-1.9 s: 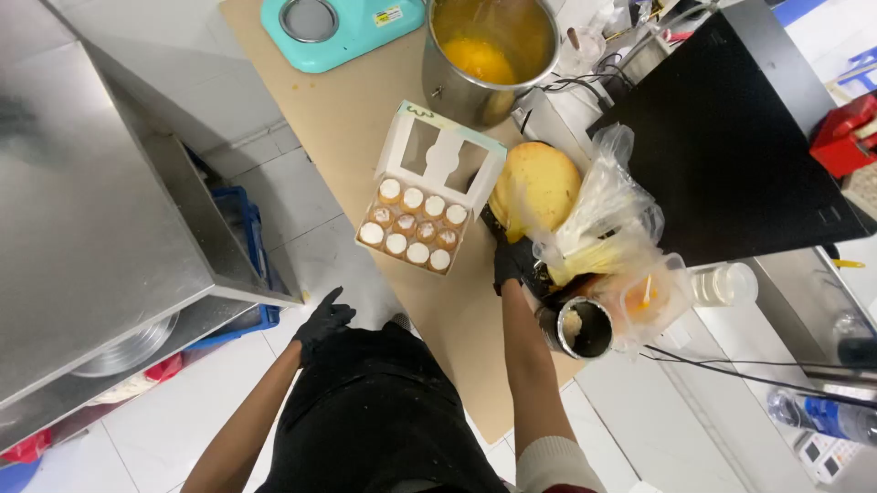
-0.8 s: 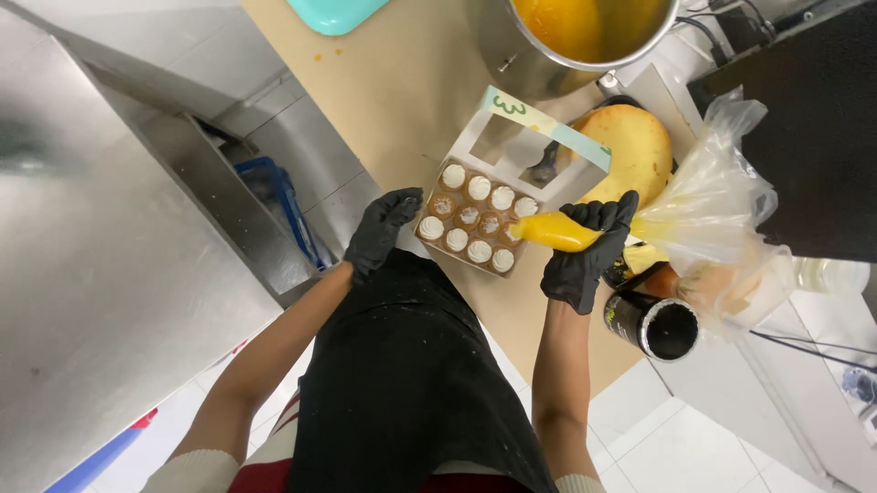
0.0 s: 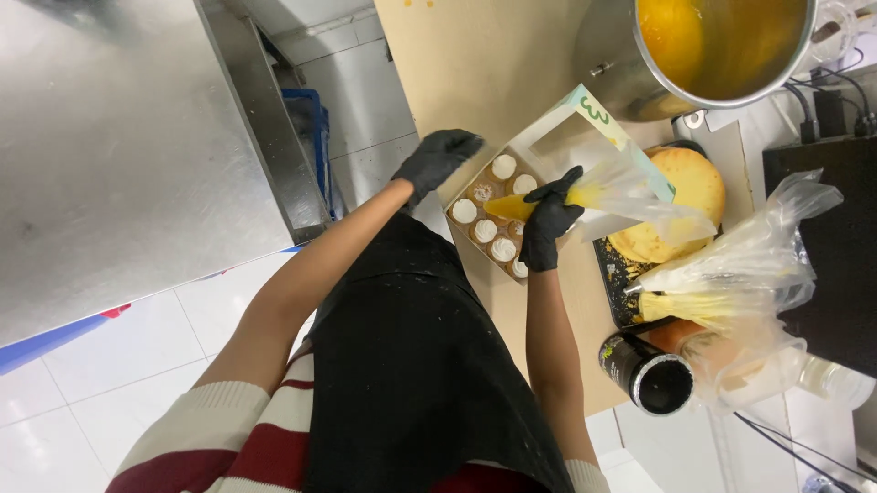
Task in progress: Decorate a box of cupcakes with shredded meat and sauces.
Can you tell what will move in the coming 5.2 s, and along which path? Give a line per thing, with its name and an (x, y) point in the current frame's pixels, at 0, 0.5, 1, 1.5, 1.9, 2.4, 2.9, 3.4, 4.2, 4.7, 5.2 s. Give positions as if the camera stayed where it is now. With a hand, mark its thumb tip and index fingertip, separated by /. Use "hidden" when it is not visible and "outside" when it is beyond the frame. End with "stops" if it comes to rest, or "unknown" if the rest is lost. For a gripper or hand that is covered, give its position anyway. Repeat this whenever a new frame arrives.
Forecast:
piping bag of orange-yellow sauce: (555, 200) (545, 178) (535, 177) (535, 178) (552, 193) (555, 205) (557, 206) (579, 224) (573, 221) (583, 225) (589, 247)
left hand: (480, 152)/(480, 150) (364, 207)/(369, 208) (358, 202)/(361, 202) (360, 205)/(357, 206) (361, 204)/(366, 201) (365, 203)/(371, 199) (364, 204)/(370, 202) (368, 206)/(372, 203) (372, 204)/(379, 203) (375, 206)/(381, 203) (384, 206)/(388, 205)
right hand: (564, 181)/(560, 172) (538, 158)/(546, 139) (533, 153)/(534, 136) (534, 151)/(538, 132) (552, 174)/(563, 153) (546, 189)/(556, 169) (547, 188)/(556, 167) (576, 211)/(595, 187) (561, 203)/(575, 181) (578, 209)/(593, 188) (580, 229)/(594, 211)

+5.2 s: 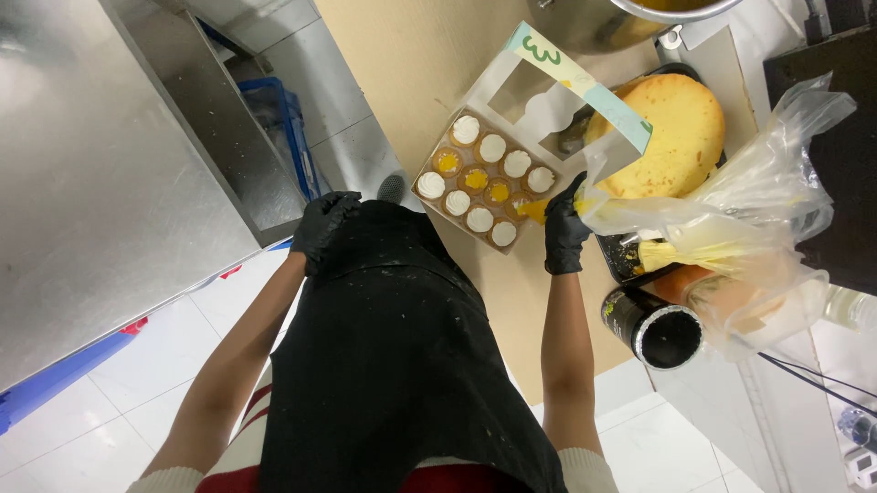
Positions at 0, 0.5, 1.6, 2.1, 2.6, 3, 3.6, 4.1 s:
piping bag of orange-yellow sauce: (582, 208) (583, 205) (670, 286) (663, 254) (650, 271) stops
black can of pale shredded meat: (655, 329) (655, 329) (655, 329) (655, 329) (604, 325) (562, 309) (583, 324) (583, 324)
clump of shredded meat: hidden hidden hidden hidden hidden (556, 292) (562, 313) (586, 334)
left hand: (352, 202)/(359, 199) (344, 208)/(352, 203) (359, 179)/(369, 177) (372, 172)/(381, 171) (401, 155)/(409, 152) (417, 183)/(427, 176) (452, 219)/(462, 213) (579, 337)/(595, 321)
right hand: (570, 191)/(582, 169) (573, 192)/(583, 170) (688, 275)/(682, 268) (637, 253)/(628, 256) (589, 306)/(597, 294) (556, 295)/(560, 288) (556, 319)/(574, 306) (582, 345)/(589, 337)

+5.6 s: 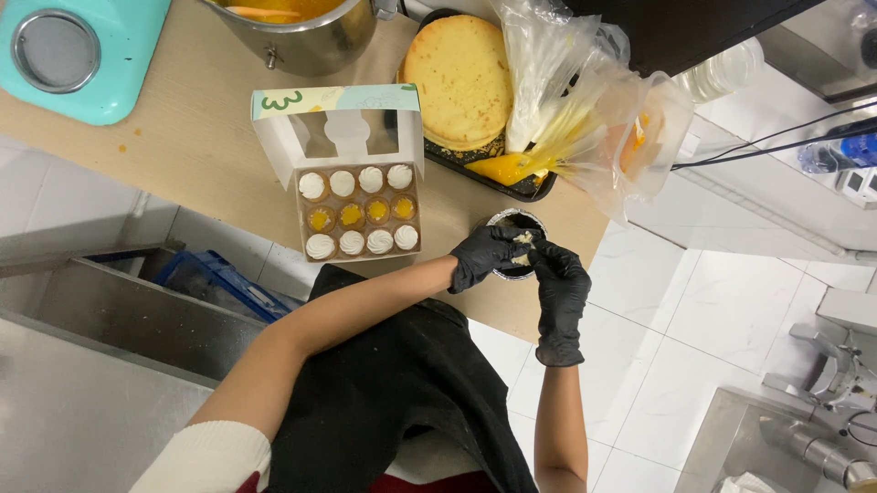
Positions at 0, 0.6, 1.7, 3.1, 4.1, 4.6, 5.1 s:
clump of shredded meat: (522, 248) (520, 246) hidden hidden (311, 208) stops
left hand: (526, 249)/(535, 236) (528, 256)/(539, 240) (341, 207)/(352, 201) (322, 204)/(318, 200) (288, 220)/(287, 215) (366, 230)/(368, 224) (374, 241)/(376, 233)
right hand: (532, 258)/(539, 248) (517, 270)/(530, 245) (342, 219)/(323, 203) (333, 197)/(321, 193) (518, 228)/(521, 216) (517, 222)/(512, 212) (508, 229)/(507, 216)

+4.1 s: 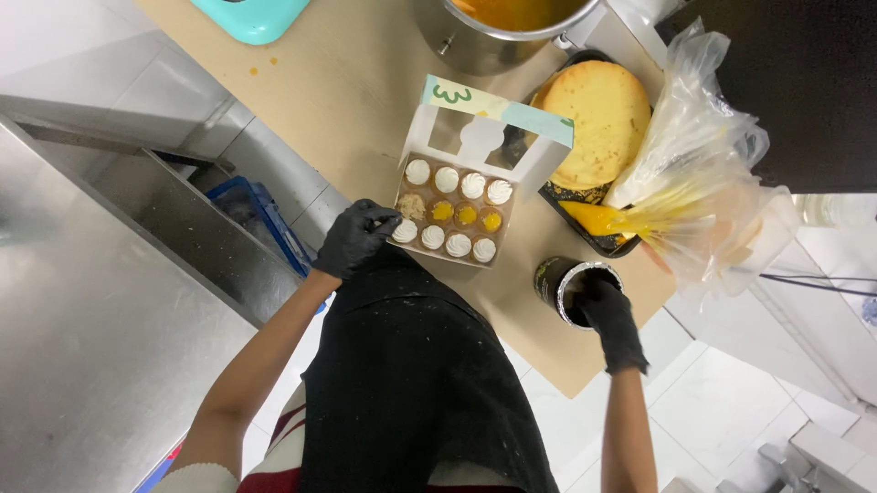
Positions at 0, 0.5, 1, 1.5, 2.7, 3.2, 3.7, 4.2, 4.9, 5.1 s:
clump of shredded meat: hidden hidden (561, 281) (566, 285) (600, 311) (587, 317) (578, 306) (578, 300) (583, 283) hidden
left hand: (398, 223)/(396, 217) (468, 260)/(470, 253) (466, 268)/(467, 260) (442, 260)/(447, 255) (574, 315)/(594, 306) (588, 311)/(598, 307) (586, 314)/(593, 304) (585, 298)/(593, 293) (583, 293)/(584, 287) (585, 300)/(592, 292)
right hand: (582, 293)/(587, 282) (567, 278)/(565, 266) (561, 284)/(565, 271) (587, 282)/(580, 271) (609, 319)/(612, 307) (585, 330)/(599, 308) (593, 324)/(603, 314) (590, 321)/(606, 301) (574, 308)/(599, 276) (586, 294)/(594, 271)

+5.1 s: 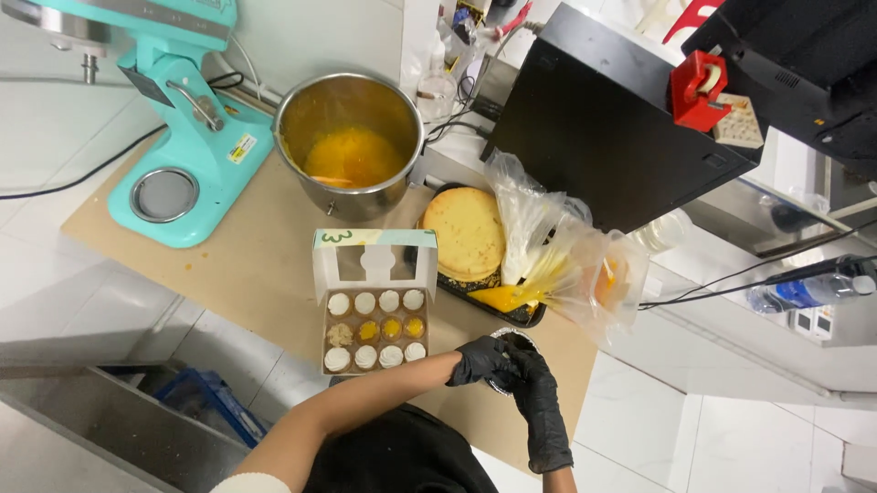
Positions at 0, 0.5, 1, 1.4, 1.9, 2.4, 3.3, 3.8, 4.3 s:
left hand: (515, 371)/(521, 363) (513, 360)/(519, 356) (509, 366)/(520, 361) (494, 351)/(501, 348) (442, 380)/(447, 386) (394, 324)/(402, 327) (384, 332)/(383, 330) (381, 336)/(382, 329) (377, 335)/(376, 334)
right hand: (509, 364)/(508, 341) (498, 376)/(503, 346) (503, 362)/(505, 345) (493, 353)/(503, 340) (439, 395)/(428, 374) (392, 330)/(391, 313) (392, 336)/(390, 318) (398, 333)/(393, 316) (417, 323)/(413, 308)

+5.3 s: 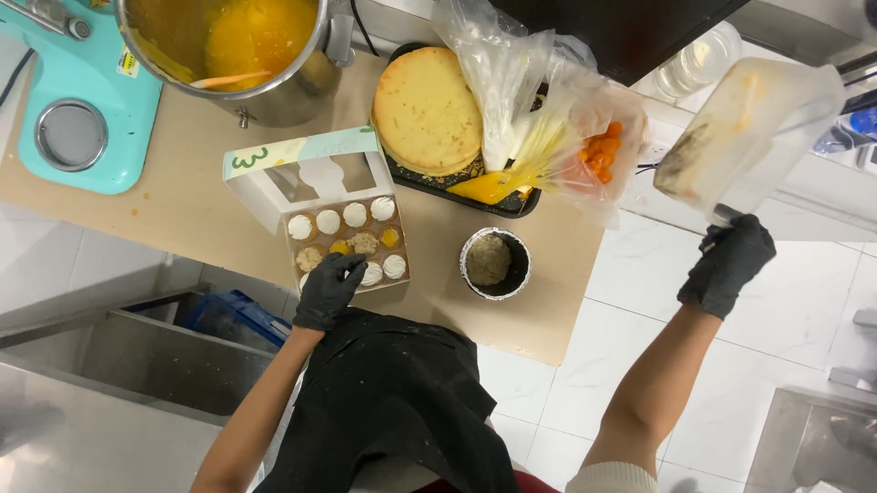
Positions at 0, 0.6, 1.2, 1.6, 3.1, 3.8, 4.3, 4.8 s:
clear plastic container: (747, 140) (630, 141) hidden hidden hidden hidden hidden (435, 466)
left hand: (364, 268)/(363, 259) (376, 262)/(374, 254) (274, 286)/(269, 280) (226, 413)/(215, 410) outside outside outside outside
right hand: (739, 220)/(722, 215) (652, 186)/(644, 192) unknown

